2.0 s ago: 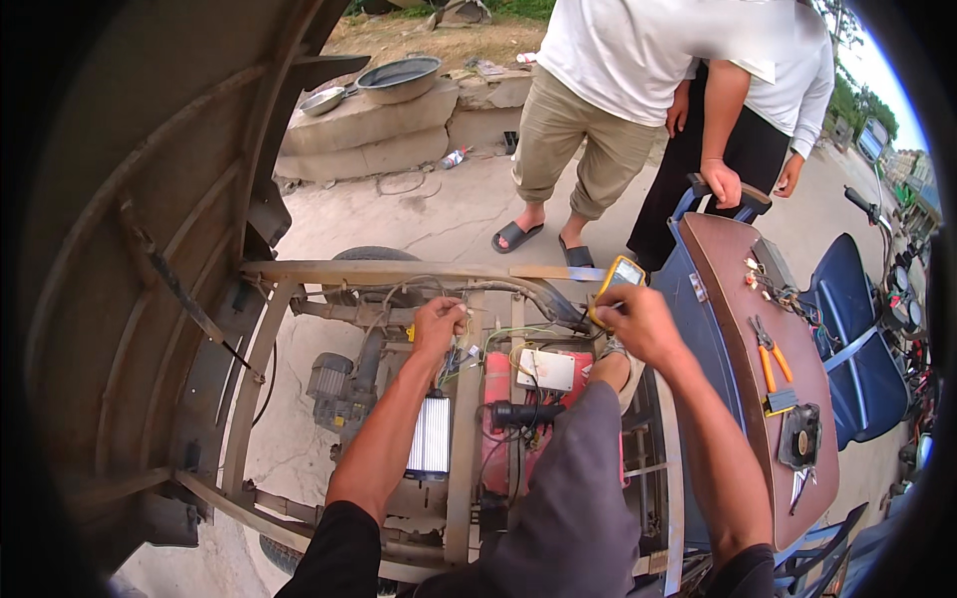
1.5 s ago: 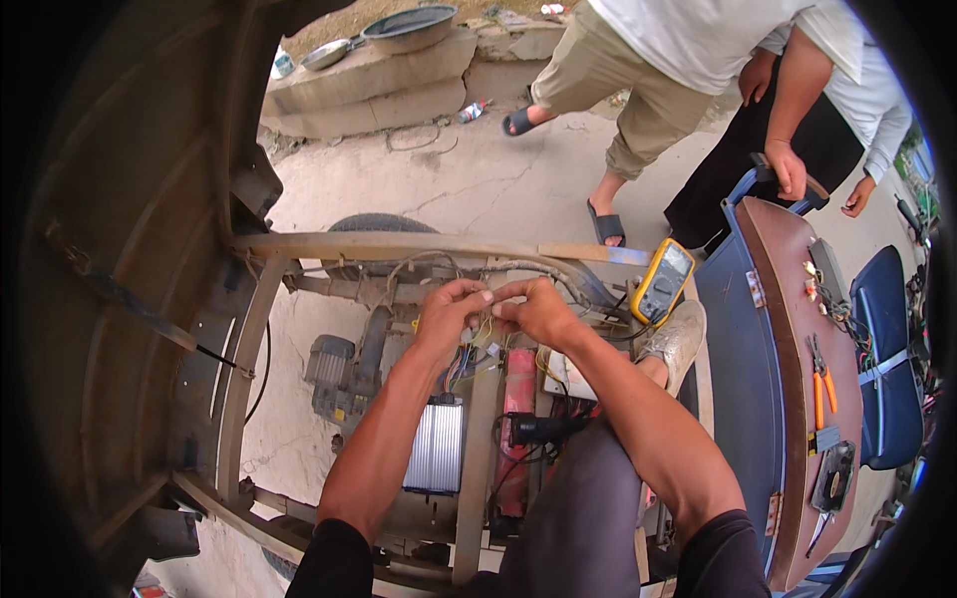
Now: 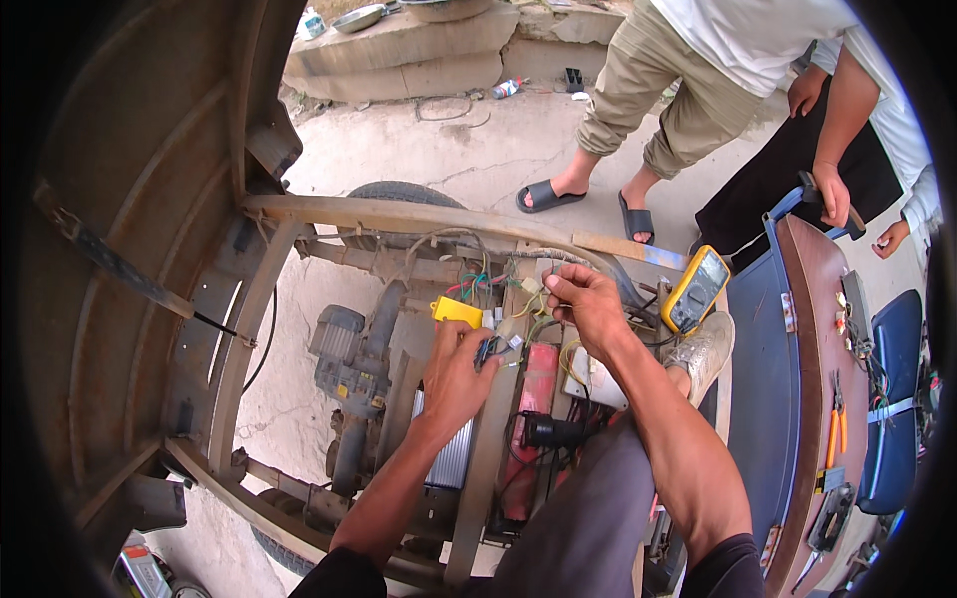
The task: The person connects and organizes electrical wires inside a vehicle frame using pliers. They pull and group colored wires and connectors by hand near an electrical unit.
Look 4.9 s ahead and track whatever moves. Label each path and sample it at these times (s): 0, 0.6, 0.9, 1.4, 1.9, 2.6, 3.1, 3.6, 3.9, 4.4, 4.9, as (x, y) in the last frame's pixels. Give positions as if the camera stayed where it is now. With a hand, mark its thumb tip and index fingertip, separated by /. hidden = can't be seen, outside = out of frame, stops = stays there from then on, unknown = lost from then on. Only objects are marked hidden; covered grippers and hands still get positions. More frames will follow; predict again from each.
colored wire bundle with white connectors: (493, 342) (511, 337) (504, 339) (509, 334) (512, 339) (509, 337) (510, 338) (498, 337) stops
thin yellow-green wire: (538, 300) (528, 313) (523, 314) (523, 310) (526, 315) (530, 315) (527, 318) (551, 310) stops
left hand: (496, 361)/(486, 336) (519, 311)/(514, 299) (508, 301)/(509, 301) (505, 310)/(504, 312) (509, 316)/(506, 317) (506, 317)/(501, 316) (512, 316)/(507, 313) (487, 341)/(477, 331) (475, 343)/(475, 331) (459, 345)/(460, 336) (487, 370)/(477, 351)
right hand: (549, 277)/(549, 281) (527, 309)/(530, 309) (526, 307)/(531, 310) (523, 305)/(530, 314) (527, 312)/(533, 318) (531, 315)/(537, 321) (531, 314)/(536, 321) (555, 288)/(560, 295) (557, 290)/(560, 296) (557, 295)/(561, 300) (551, 306)/(556, 312)

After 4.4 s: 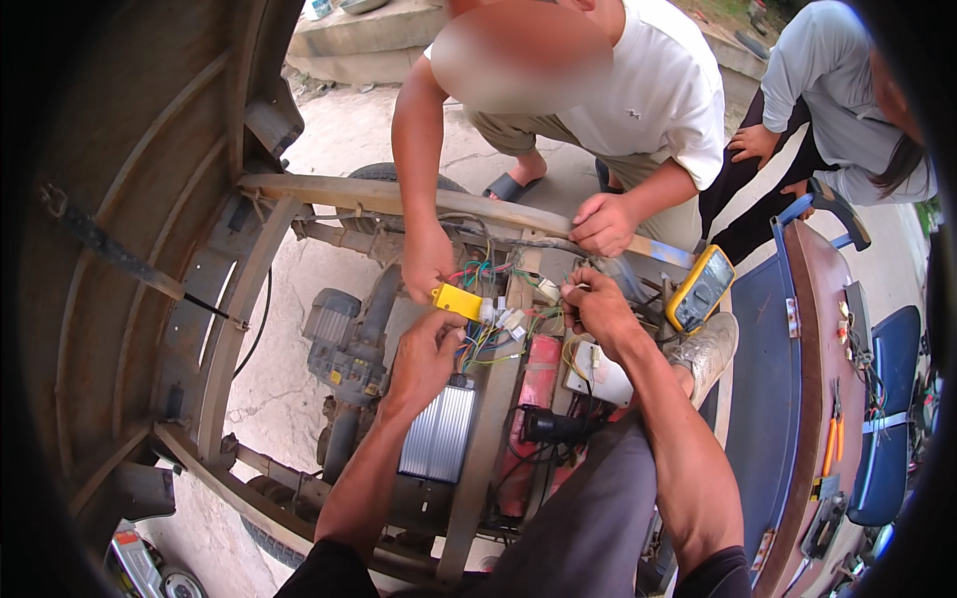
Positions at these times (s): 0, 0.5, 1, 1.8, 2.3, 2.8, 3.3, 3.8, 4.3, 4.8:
left hand: (459, 334)/(460, 325) (488, 361)/(477, 341) (470, 345)/(465, 338) (485, 351)/(479, 337) (487, 349)/(480, 337) (488, 353)/(483, 348) (477, 353)/(473, 333) (463, 347)/(459, 333) (482, 378)/(481, 364) (482, 395)/(482, 381)
right hand: (562, 287)/(566, 293) (556, 298)/(561, 304) (551, 305)/(554, 313) stops

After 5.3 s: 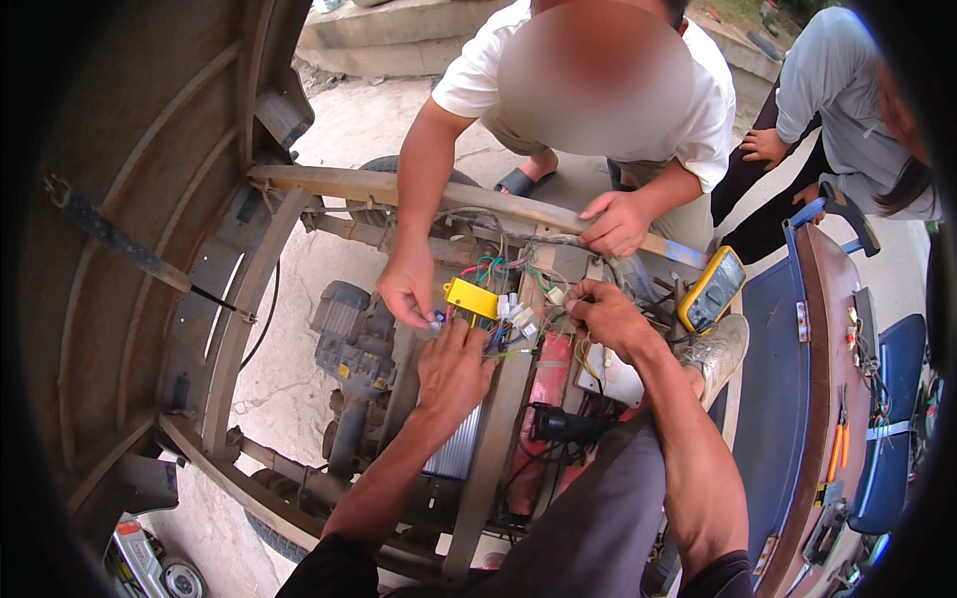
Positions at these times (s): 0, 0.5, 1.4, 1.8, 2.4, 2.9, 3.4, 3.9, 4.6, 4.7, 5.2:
colored wire bundle with white connectors: (507, 327) (498, 325) (497, 324) (496, 335) (494, 340) (512, 324) (520, 331) (527, 331) (515, 317) stops
thin yellow-green wire: (564, 314) (564, 314) (566, 312) (561, 316) (564, 315) (560, 315) (551, 322) (554, 321) (550, 317) stops
left hand: (488, 360)/(482, 340) (476, 350)/(468, 344) (469, 341)/(462, 335) (464, 342)/(463, 334) (478, 349)/(458, 329) (478, 360)/(452, 341) (513, 363)/(503, 346) (526, 368)/(532, 353) (527, 364)/(529, 353) (530, 366)/(531, 354) (512, 346)/(508, 333)
right hand: (567, 306)/(569, 310) (569, 307)/(572, 310) (566, 307)/(570, 312) (565, 312)/(569, 317) (566, 309)/(569, 316) (564, 312)/(568, 317) (555, 322)/(558, 321) (557, 319)/(559, 321) (555, 315)/(555, 320) (555, 315)/(555, 321) (549, 322)/(549, 325)

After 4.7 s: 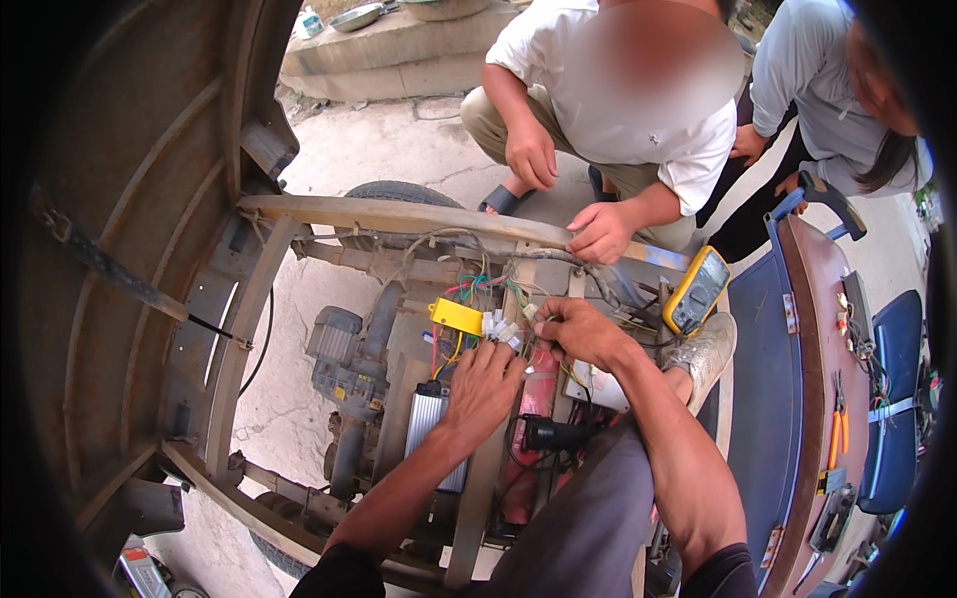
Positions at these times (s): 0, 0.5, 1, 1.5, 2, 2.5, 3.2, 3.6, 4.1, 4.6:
thin yellow-green wire: (534, 330) (531, 334) (524, 346) (522, 345) (523, 345) (527, 341) (528, 337) (526, 340) (522, 346) (516, 344)
left hand: (518, 379)/(518, 367) (498, 361)/(493, 348) (501, 341)/(502, 334) (505, 353)/(506, 343) (507, 353)/(506, 345) (507, 353)/(508, 344) (502, 363)/(495, 346) (511, 366)/(503, 350) (506, 368)/(499, 347) (454, 358)/(458, 342)
right hand: (539, 328)/(540, 333) (534, 335)/(535, 338) (523, 343)/(527, 348) (524, 343)/(531, 349) (522, 343)/(527, 346) (528, 339)/(531, 342) (529, 333)/(534, 336) (525, 336)/(532, 336) (517, 345)/(525, 343) (518, 341)/(526, 341)

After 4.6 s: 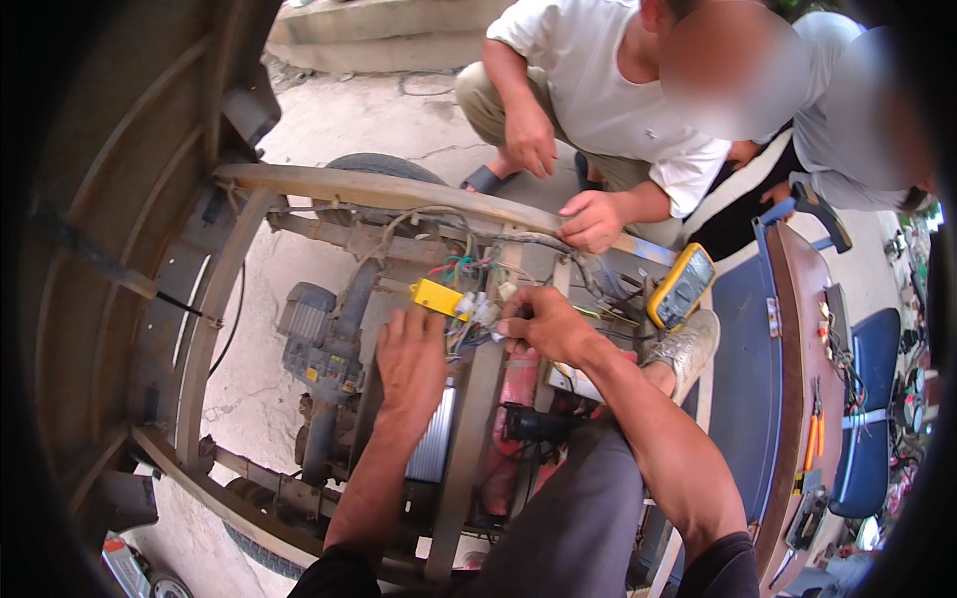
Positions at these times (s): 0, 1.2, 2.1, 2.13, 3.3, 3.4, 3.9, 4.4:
orange-handled pliers: (816, 417) (816, 417) (816, 417) (816, 417) (799, 402) (808, 397) (583, 337) (514, 343)
colored wire bundle with white connectors: (477, 320) (489, 323) (483, 317) (486, 316) (466, 311) (471, 313) (500, 311) (477, 321)
thin yellow-green wire: (501, 327) (530, 314) (578, 308) stops
left hand: (440, 340)/(444, 323) (489, 348)/(483, 343) (478, 346)/(475, 347) (479, 346)/(476, 346) (460, 329)/(459, 337) (461, 330)/(462, 337) (475, 324)/(480, 325) (465, 339)/(471, 340)
right hand: (508, 326)/(515, 326) (536, 308)/(536, 314) (614, 281)/(610, 282) (631, 279)/(626, 277) (792, 420)/(808, 413) (802, 409)/(817, 400) (593, 356)/(603, 321) (524, 361)/(534, 332)

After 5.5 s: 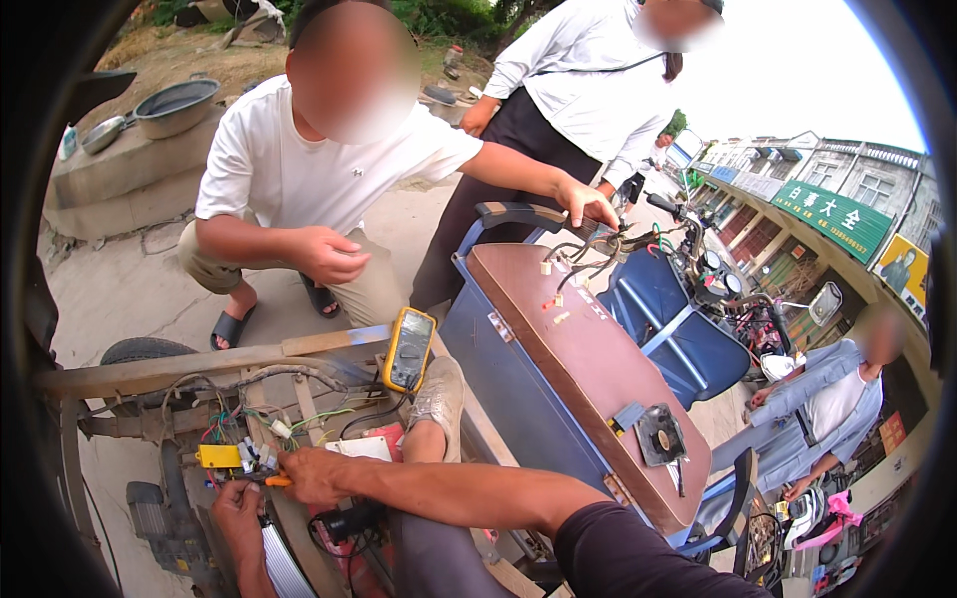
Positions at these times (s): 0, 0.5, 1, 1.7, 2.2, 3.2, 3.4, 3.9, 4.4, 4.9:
orange-handled pliers: (269, 477) (271, 471) (263, 458) (268, 457) (288, 468) (287, 471) (287, 471) (285, 469) (275, 453) (258, 460)
left hand: (252, 488)/(254, 490) (259, 491)/(261, 493) (272, 488)/(271, 485) (268, 486)/(268, 485) (257, 484)/(258, 484) (256, 485)/(261, 485) (260, 485)/(265, 486) (258, 485)/(263, 488) (266, 488)/(265, 486) (276, 495)/(269, 493)
right hand: (290, 491)/(290, 469) (291, 481)/(291, 463) (280, 481)/(268, 461) (284, 474)/(279, 457) (308, 467)/(296, 447) (308, 467)/(304, 454) (311, 464)/(305, 454) (304, 459)/(299, 445) (288, 468)/(285, 447) (273, 478)/(265, 459)

